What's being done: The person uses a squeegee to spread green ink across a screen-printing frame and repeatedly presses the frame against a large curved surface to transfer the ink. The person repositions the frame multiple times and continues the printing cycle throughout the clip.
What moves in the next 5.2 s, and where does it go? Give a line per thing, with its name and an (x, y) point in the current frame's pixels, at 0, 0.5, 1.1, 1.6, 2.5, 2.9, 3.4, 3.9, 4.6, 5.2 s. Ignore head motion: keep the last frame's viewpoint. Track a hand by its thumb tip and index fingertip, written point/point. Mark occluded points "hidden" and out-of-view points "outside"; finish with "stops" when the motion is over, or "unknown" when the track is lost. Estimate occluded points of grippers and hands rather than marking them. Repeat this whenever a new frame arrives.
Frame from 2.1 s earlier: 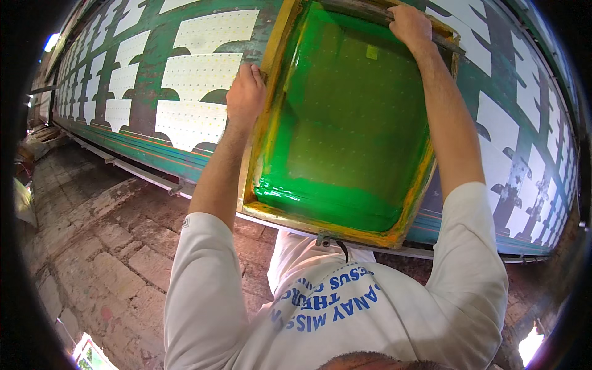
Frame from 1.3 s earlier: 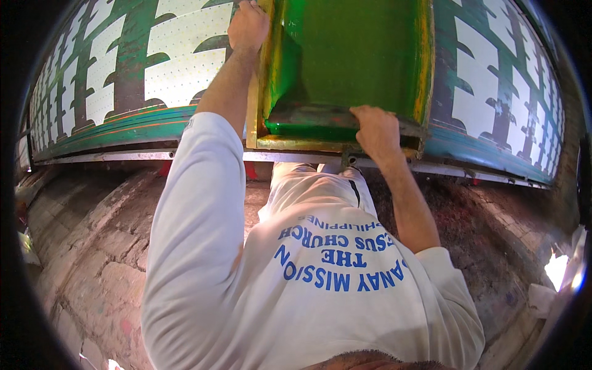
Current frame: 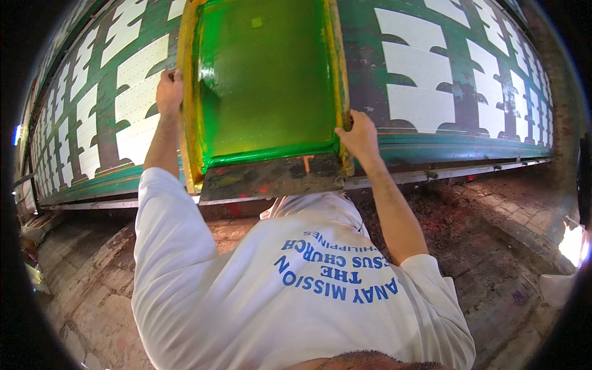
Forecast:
yellow-edged printing frame with green mesh: (266, 76) (291, 67) (410, 87) (411, 91) (410, 93) (406, 89) (403, 83) (401, 81) (401, 88) (401, 88)
dark paint-stained squeegee: (273, 178) (289, 179) (413, 164) (412, 167) (428, 161) (420, 152) (402, 29) (400, 1) (412, 82) (421, 146)
left hand: (178, 70)/(172, 72) (178, 63)/(173, 63) (325, 34)/(307, 31) (326, 39)/(310, 37) (339, 45)/(336, 43) (338, 44)/(333, 42) (331, 49)/(329, 47) (329, 51)/(325, 48) (329, 41)/(324, 39) (343, 41)/(326, 38)
right hand: (339, 126)/(352, 112) (365, 122)/(375, 104) (458, 125)/(463, 112) (455, 127)/(465, 115) (442, 163)/(433, 151) (429, 154)/(423, 140) (405, 38)/(406, 32) outside (422, 89)/(416, 82) (432, 153)/(421, 142)

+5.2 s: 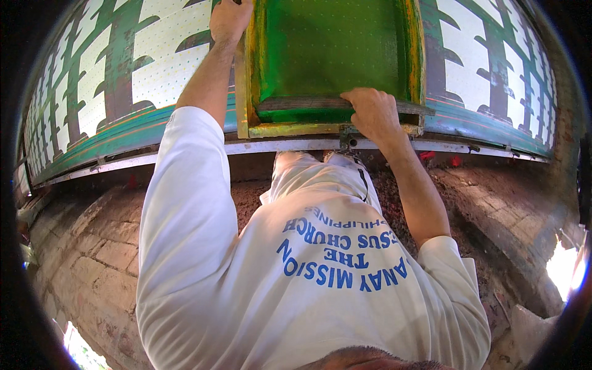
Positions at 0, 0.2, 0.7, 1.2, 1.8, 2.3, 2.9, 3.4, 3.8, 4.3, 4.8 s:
yellow-edged printing frame with green mesh: (331, 39) (333, 36) (321, 32) (342, 27) (430, 52) (460, 77) (434, 65) (451, 68) (453, 71) (455, 63) (455, 64)
dark paint-stained squeegee: (344, 105) (344, 117) (321, 133) (333, 134) (425, 131) (455, 138) (476, 140) (470, 128) (468, 122) (460, 27) outside
left hand: outside outside outside/(219, 4) (215, 8)/(207, 10) outside (401, 2)/outside (397, 5)/outside (413, 7)/(395, 2) (416, 9)/(402, 8) (410, 13)/(401, 14) (412, 15)/(402, 14)
right hand: (360, 113)/(346, 100) (350, 124)/(345, 115) (398, 99)/(406, 80) (409, 92)/(416, 79) (477, 97)/(480, 91) (491, 111)/(495, 100) (474, 153)/(477, 132) (478, 135)/(474, 123) (475, 127)/(473, 114) (466, 35)/(462, 29) outside

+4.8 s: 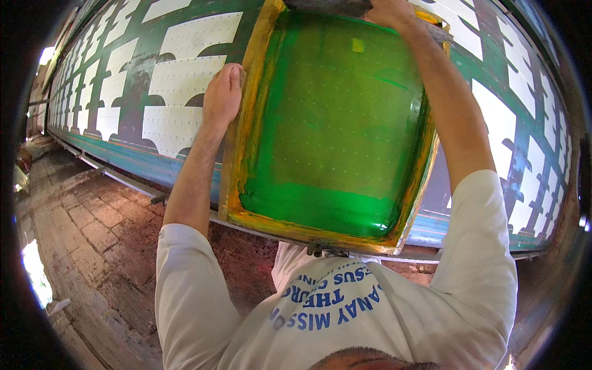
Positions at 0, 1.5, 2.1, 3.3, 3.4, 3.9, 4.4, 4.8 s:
yellow-edged printing frame with green mesh: (338, 122) (341, 126) (334, 110) (456, 170) (468, 181) (467, 180) (452, 165) (459, 170)
dark paint-stained squeegee: (368, 9) (321, 215) (301, 207) (423, 241) (439, 243) (436, 240) (457, 256) (456, 245)
left hand: (236, 68)/(238, 68) (252, 57)/(246, 52) (237, 57)/(232, 55) (376, 59)/(357, 49) (405, 74)/(386, 62) (417, 87)/(399, 74) (431, 100)/(414, 86) (427, 97)/(419, 88)
right hand: (374, 13)/(378, 10) (334, 224)/(328, 213) (404, 212)/(417, 198) (494, 218)/(497, 211) (501, 224)/(504, 218) (493, 220)/(497, 211) (459, 260)/(461, 251) (463, 251)/(464, 243)

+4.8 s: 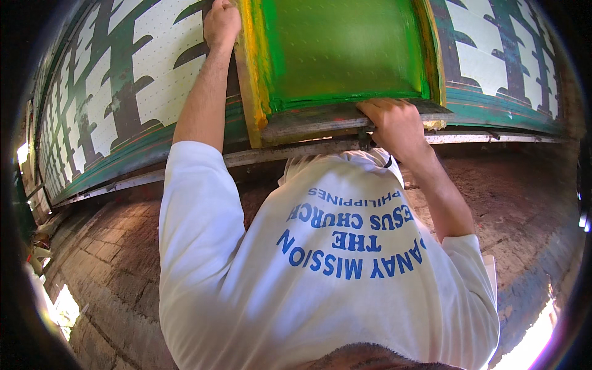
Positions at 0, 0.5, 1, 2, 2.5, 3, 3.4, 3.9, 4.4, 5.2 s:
yellow-edged printing frame with green mesh: (340, 39) (340, 35) (334, 27) (337, 39) (337, 33) (332, 34) (320, 34) (341, 29) (430, 31) (473, 59)
dark paint-stained squeegee: (355, 117) (355, 111) outside outside (358, 103) (360, 120) (330, 139) (354, 136) (438, 125) (474, 127)
left hand: (224, 2)/(225, 0) (231, 2)/(232, 2) (224, 9)/(227, 10) (221, 9)/(223, 11) (226, 2)/(224, 2) (228, 4)/(215, 8) (216, 8)/(205, 14) (207, 15)/(199, 20) outside outside
right hand: (376, 123)/(365, 109) (375, 113)/(360, 94) outside outside (378, 103)/(364, 93) (367, 129)/(361, 117) (400, 130)/(391, 101) (427, 81)/(431, 64) (491, 78)/(492, 66) (512, 92)/(513, 81)

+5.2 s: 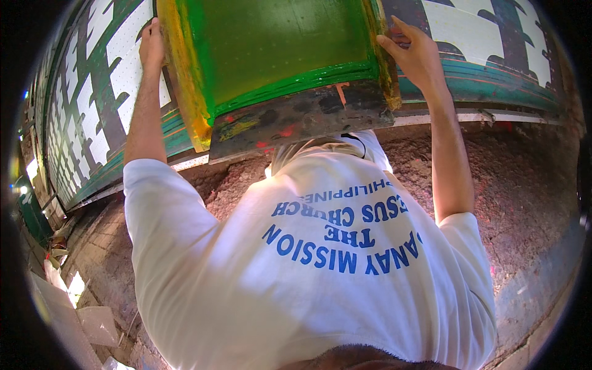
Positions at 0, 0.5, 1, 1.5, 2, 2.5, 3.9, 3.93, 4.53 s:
yellow-edged printing frame with green mesh: (278, 28) (283, 23) (276, 24) (268, 16) (262, 19) (261, 19) (277, 11) (276, 11) (268, 1)
dark paint-stained squeegee: (301, 120) (288, 118) (292, 107) (280, 52) outside outside (290, 118) (292, 120) (295, 115)
left hand: (154, 21)/(153, 23) (156, 19)/(161, 21) (166, 19)/(170, 15) (168, 18)/(172, 15) (165, 23)/(166, 27) (164, 23)/(163, 29) (168, 20)/(163, 26) (168, 21)/(162, 27) (161, 25)/(158, 32)
right hand: (378, 40)/(388, 20) (313, 128)/(292, 109) (323, 108)/(298, 91) (302, 57)/(282, 39) outside outside (303, 132)/(285, 115) (302, 138)/(284, 120) (373, 49)/(387, 29)

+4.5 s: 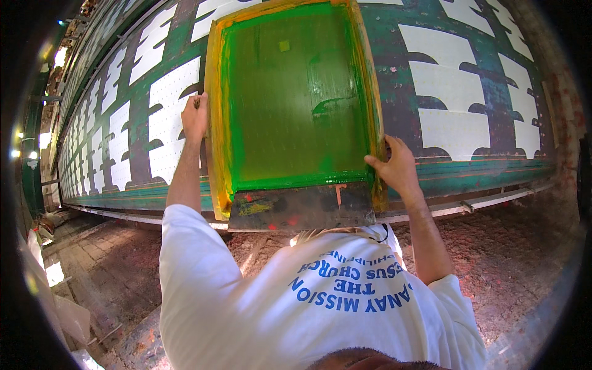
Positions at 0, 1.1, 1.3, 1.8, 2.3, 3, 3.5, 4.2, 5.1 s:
yellow-edged printing frame with green mesh: (294, 102) (439, 102) (448, 106) (432, 113) (438, 108) (439, 114) (438, 114) (434, 112) (431, 108)
dark paint-stained squeegee: (302, 206) (446, 192) (456, 193) (464, 193) (455, 185) (430, 36) (428, 20) (449, 132) (456, 198)
left hand: (204, 94)/(200, 98) (342, 62)/(326, 58) (358, 67)/(342, 60) (366, 63)/(348, 62) (364, 57)/(349, 56) (361, 59)/(360, 67) (367, 62)/(354, 72) (355, 53)/(348, 61) (366, 61)/(347, 58)
right hand: (372, 156)/(386, 138) (491, 147)/(494, 132) (496, 151)/(499, 135) (472, 214)/(468, 192) (464, 191)/(461, 173) (431, 40)/(427, 36) (417, 10)/(417, 7) (463, 133)/(453, 127) (460, 210)/(455, 187)

